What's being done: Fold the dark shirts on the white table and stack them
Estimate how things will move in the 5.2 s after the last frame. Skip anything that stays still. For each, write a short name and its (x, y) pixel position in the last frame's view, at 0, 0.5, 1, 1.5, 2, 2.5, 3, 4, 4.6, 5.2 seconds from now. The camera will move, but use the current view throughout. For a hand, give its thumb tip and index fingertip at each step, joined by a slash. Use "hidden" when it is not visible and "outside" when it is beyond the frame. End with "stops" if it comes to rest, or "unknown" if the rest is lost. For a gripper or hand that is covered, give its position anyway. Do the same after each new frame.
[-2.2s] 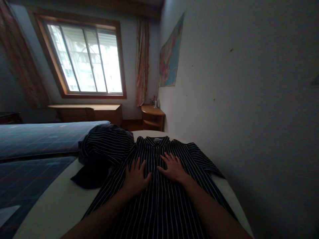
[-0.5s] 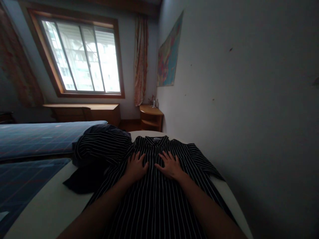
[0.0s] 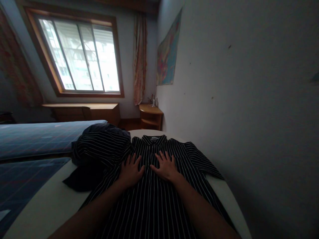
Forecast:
left hand: (143, 166)/(140, 157) (148, 159)/(145, 151) (145, 160)/(141, 154) (154, 166)/(154, 159) (154, 166)/(154, 160) (154, 166)/(154, 160) (154, 166)/(154, 160) (154, 167)/(155, 159) (151, 168)/(158, 162) (156, 172)/(160, 168)
right hand: (151, 164)/(156, 154) (150, 165)/(153, 155) (159, 159)/(167, 152) (169, 154)/(170, 150) (191, 155)/(190, 154) (185, 148)/(183, 148) (180, 152)/(177, 149) (191, 141)/(190, 136) (172, 166)/(168, 156) (174, 173)/(168, 162)

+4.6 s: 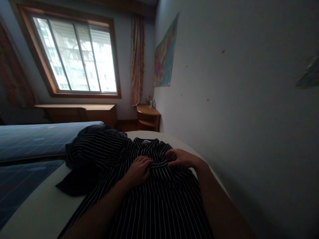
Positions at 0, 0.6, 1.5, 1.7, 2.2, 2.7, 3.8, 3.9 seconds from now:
left hand: (148, 169)/(154, 163) (152, 173)/(157, 169) (146, 163)/(148, 167) (151, 166)/(151, 163) (150, 166)/(152, 161) (154, 173)/(157, 163) (152, 180)/(157, 174) (152, 180)/(157, 174)
right hand: (169, 167)/(165, 157) (171, 174)/(165, 163) (172, 160)/(173, 162) (179, 156)/(180, 158) (183, 153)/(185, 156) (190, 153)/(188, 154) (182, 142)/(180, 142) (182, 142)/(180, 142)

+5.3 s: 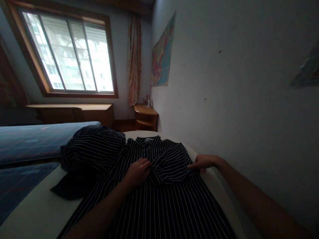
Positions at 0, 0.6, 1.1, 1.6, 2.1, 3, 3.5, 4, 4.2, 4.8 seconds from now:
black shirt with white pinstripes: (150, 183) (150, 183) (151, 182) (151, 182) (151, 182) (153, 181) (154, 182) (155, 181) (156, 180) (158, 179)
left hand: (148, 168)/(151, 169) (151, 174)/(155, 172) (157, 180)/(162, 168) (159, 180)/(163, 166) (145, 164)/(146, 155) (180, 206)/(183, 182) (172, 195)/(175, 177) (149, 171)/(146, 159) (153, 170)/(150, 158) (135, 158)/(131, 152)
right hand: (188, 168)/(199, 173) (196, 165)/(196, 165) (176, 155)/(182, 150) (178, 154)/(185, 150) (165, 154)/(170, 150) (174, 153)/(176, 148) (176, 151)/(178, 147) (163, 151)/(166, 147) (166, 150)/(168, 146) unknown

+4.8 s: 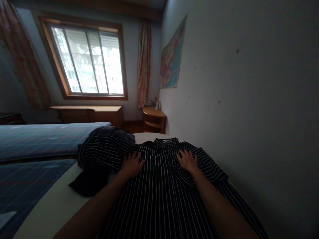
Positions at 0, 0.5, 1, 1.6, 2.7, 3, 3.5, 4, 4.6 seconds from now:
left hand: (145, 160)/(140, 154) (109, 143)/(101, 135) (95, 140)/(86, 141) (103, 136)/(97, 134) (139, 164)/(140, 163) (121, 166)/(125, 162) (125, 176)/(127, 171) (120, 175)/(127, 172) (127, 169)/(129, 166)

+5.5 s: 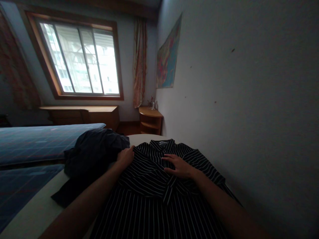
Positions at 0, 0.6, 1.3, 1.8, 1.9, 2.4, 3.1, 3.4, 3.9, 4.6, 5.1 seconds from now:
left hand: (133, 152)/(134, 147) (132, 146)/(134, 145) (133, 145)/(135, 146) (139, 145)/(140, 146) (138, 144)/(139, 145) (131, 146)/(133, 142) (126, 166)/(123, 162) (126, 168)/(125, 159) (125, 165)/(129, 159) (145, 184)/(153, 178) (142, 183)/(147, 181)
right hand: (164, 170)/(162, 159) (174, 143)/(173, 142) (174, 142)/(172, 138) (175, 142)/(172, 140) (174, 143)/(172, 140) (170, 146)/(168, 144) (144, 176)/(143, 165) (144, 177)/(143, 166) (143, 180)/(143, 167) (145, 157)/(145, 156) (141, 151)/(141, 150)

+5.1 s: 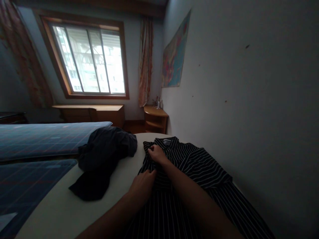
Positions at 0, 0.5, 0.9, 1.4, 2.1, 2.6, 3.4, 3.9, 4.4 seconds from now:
left hand: (151, 180)/(156, 178) (163, 192)/(170, 177) (160, 184)/(165, 173) (160, 186)/(163, 169) (165, 200)/(162, 190) (158, 205)/(163, 187) (175, 233)/(179, 215) (148, 166)/(149, 160) (144, 157)/(147, 155)
right hand: (149, 149)/(149, 149) (161, 148)/(162, 144) (155, 145)/(157, 140) (154, 137)/(154, 137) (160, 147)/(164, 147) (158, 147)/(158, 145) (161, 154)/(160, 152) (163, 162)/(163, 154) (162, 164)/(161, 157)

